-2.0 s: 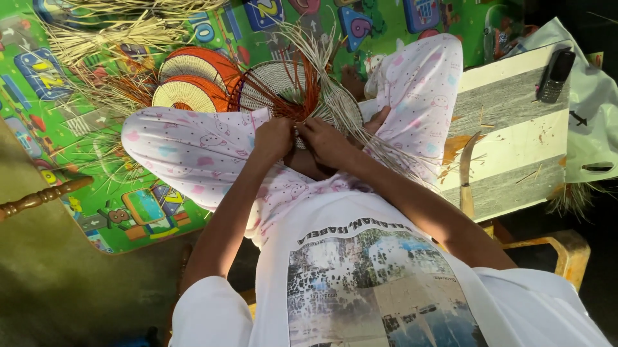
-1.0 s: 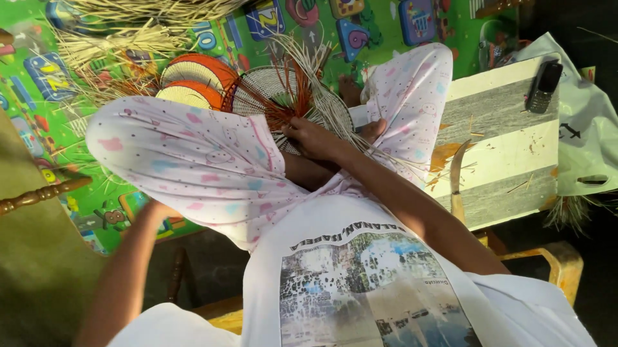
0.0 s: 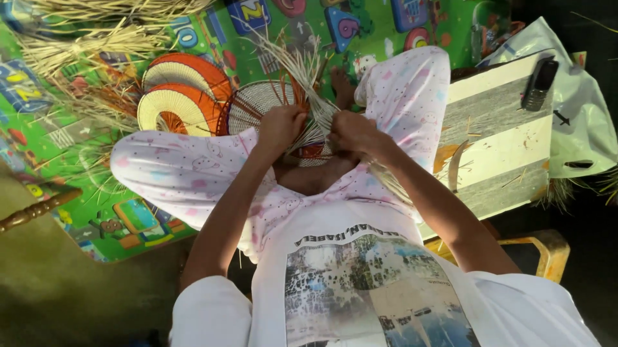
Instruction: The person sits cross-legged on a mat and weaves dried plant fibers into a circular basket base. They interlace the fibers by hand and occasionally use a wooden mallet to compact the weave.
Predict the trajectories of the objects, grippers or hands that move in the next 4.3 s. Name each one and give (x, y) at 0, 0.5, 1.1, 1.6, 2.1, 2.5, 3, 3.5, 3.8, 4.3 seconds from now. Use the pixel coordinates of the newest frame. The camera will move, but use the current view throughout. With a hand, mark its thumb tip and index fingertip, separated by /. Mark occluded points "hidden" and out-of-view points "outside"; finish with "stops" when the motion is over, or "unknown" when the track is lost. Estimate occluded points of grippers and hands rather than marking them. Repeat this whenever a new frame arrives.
left hand: (304, 116)/(301, 117) (306, 122)/(306, 117) (306, 106)/(303, 112) (312, 112)/(308, 119) (311, 116)/(315, 113) (309, 117)/(312, 112) (308, 113)/(303, 122) (308, 114)/(312, 117) (312, 113)/(312, 116) (310, 111)/(304, 121)
right hand: (329, 136)/(334, 136) (329, 143)/(334, 143) (328, 124)/(330, 125) (318, 108)/(317, 103) (322, 109)/(328, 110) (315, 108)/(323, 114) (307, 98)/(311, 103) (325, 119)/(335, 121) (307, 96)/(311, 87) (308, 117)/(316, 109)

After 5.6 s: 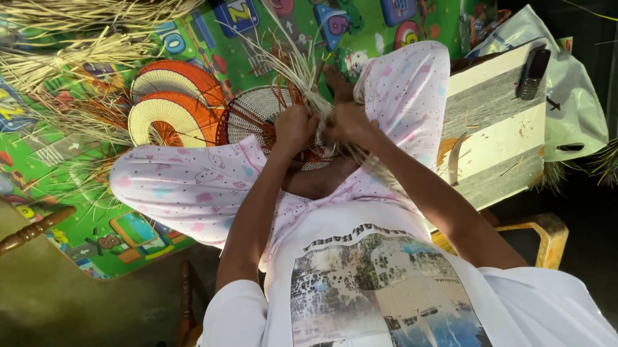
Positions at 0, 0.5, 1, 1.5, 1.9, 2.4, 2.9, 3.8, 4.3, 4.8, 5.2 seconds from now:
right hand: (321, 124)/(327, 124) (318, 111)/(327, 104) (327, 111)/(333, 113) (323, 119)/(330, 118) (313, 101)/(322, 89) (337, 122)/(336, 111) (308, 98)/(333, 107) (318, 120)/(316, 97) (315, 93)/(314, 89) (321, 100)/(330, 103) (324, 91)/(328, 101)

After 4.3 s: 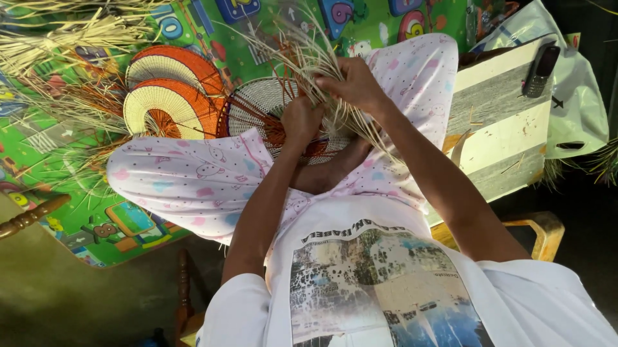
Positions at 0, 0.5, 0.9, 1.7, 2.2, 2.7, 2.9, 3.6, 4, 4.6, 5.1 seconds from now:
right hand: (320, 86)/(319, 82) (324, 93)/(334, 97) (328, 84)/(332, 94) (338, 123)/(350, 124) (313, 81)/(332, 83) (324, 118)/(329, 123) (326, 97)/(332, 110) (324, 98)/(326, 97) (337, 115)/(353, 117) (326, 101)/(331, 100) (328, 95)/(336, 98)

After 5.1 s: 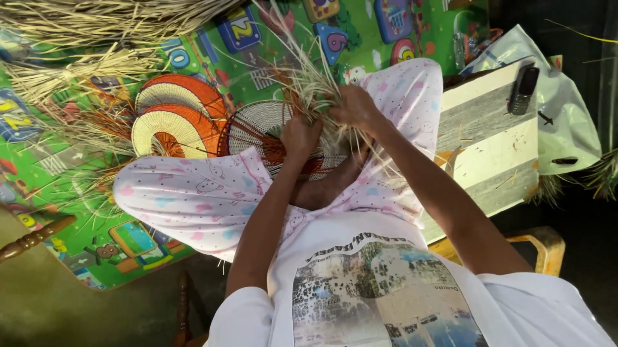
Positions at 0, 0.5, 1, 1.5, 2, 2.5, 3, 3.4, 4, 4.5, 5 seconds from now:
round woven basket base with loose fiber ends: (286, 139) (293, 137) (291, 138) (289, 141) (290, 144) (293, 150) (288, 144) (288, 146) (283, 144) stops
left hand: (317, 121)/(309, 136) (252, 74)/(250, 79) (249, 82)/(237, 91) (307, 136)/(296, 143) (302, 137)/(298, 138) (267, 129)/(236, 128) (327, 153)/(328, 152) (321, 156)/(325, 150) (313, 127)/(310, 128) (297, 126)/(294, 129) (323, 137)/(330, 117)
right hand: (323, 112)/(331, 115) (358, 157)/(356, 145) (478, 251)/(459, 256) (312, 132)/(308, 130) (331, 152)/(328, 149) (331, 140)/(336, 124) (332, 133)/(337, 134) (318, 145)/(339, 147) (317, 142)/(325, 147) (318, 143)/(331, 140) (323, 122)/(330, 140)

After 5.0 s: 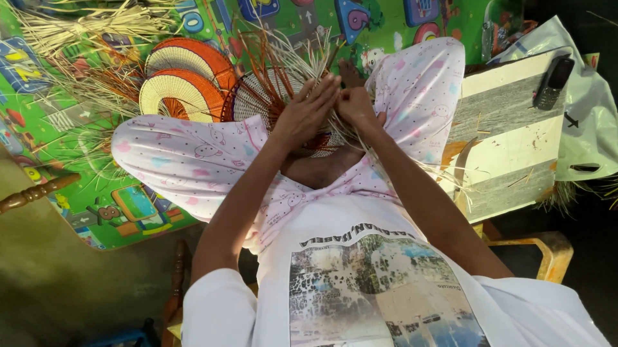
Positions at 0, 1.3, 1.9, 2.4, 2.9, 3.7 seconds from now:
round woven basket base with loose fiber ends: (289, 112) (297, 110) (296, 110) (294, 111) (302, 106) (300, 109)
left hand: (331, 111)/(340, 89) (325, 106)/(340, 85) (333, 93)/(334, 87) (332, 86)/(337, 82) (344, 82)/(340, 80) (338, 88)/(331, 95)
right hand: (332, 95)/(338, 115) (343, 96)/(334, 92) (339, 84)/(338, 81) (331, 74)/(326, 76) (372, 56)/(363, 68) (342, 94)/(337, 93)

